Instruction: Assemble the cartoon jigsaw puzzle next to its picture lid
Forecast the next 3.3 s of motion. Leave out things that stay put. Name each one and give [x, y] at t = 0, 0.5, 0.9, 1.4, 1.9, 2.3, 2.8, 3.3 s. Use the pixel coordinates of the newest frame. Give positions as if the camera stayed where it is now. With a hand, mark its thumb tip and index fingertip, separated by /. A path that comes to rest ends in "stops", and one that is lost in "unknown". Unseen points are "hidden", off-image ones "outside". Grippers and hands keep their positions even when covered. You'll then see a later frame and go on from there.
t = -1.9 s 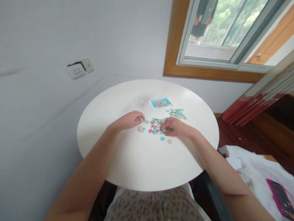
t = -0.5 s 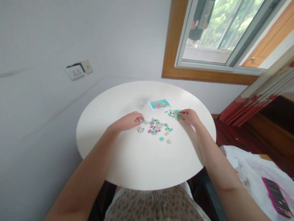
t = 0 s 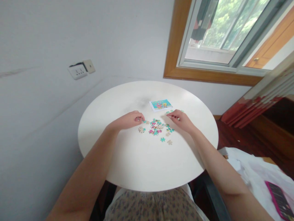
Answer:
left hand: [141, 123]/[143, 122] [138, 133]/[143, 129] [142, 126]/[143, 127] [145, 124]/[148, 123] [139, 130]/[142, 126] [138, 129]/[139, 128] [137, 128]/[139, 127] [142, 133]/[144, 131]
right hand: [171, 117]/[167, 116] [165, 124]/[159, 124] [165, 125]/[159, 125] stops

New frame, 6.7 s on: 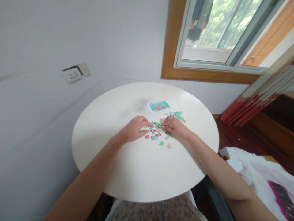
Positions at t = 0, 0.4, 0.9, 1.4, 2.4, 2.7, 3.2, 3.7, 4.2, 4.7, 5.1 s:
green patterned jigsaw piece: [162, 126] [165, 123] [175, 113] [175, 112] hidden hidden hidden hidden hidden hidden hidden
right hand: [163, 126]/[162, 129] [165, 122]/[170, 129] [175, 113]/[176, 115] [175, 113]/[175, 113] [162, 133]/[158, 131] [162, 130]/[158, 131] [166, 126]/[160, 125] [164, 128]/[158, 124] [158, 131]/[153, 126] [163, 127]/[156, 122] [160, 130]/[153, 125]

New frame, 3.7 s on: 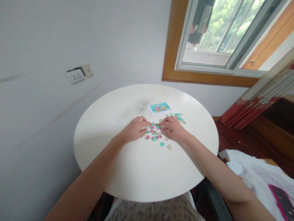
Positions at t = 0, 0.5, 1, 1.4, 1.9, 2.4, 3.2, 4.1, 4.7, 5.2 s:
left hand: [146, 129]/[152, 126] [146, 128]/[151, 126] [146, 128]/[150, 126] [145, 128]/[150, 126] [140, 126]/[146, 124] [145, 128]/[146, 126] stops
right hand: [164, 129]/[158, 126] [159, 132]/[154, 127] [163, 128]/[157, 123] [160, 131]/[154, 126] [163, 128]/[158, 122] [164, 128]/[159, 123] [168, 127]/[162, 124] [175, 125]/[164, 126] [178, 129]/[168, 128] [176, 129]/[169, 128]

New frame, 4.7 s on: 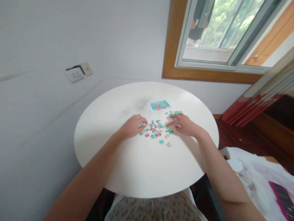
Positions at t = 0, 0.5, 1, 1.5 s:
right hand: [178, 127]/[168, 126] [176, 127]/[169, 126] [177, 131]/[172, 132] [175, 133]/[170, 132]

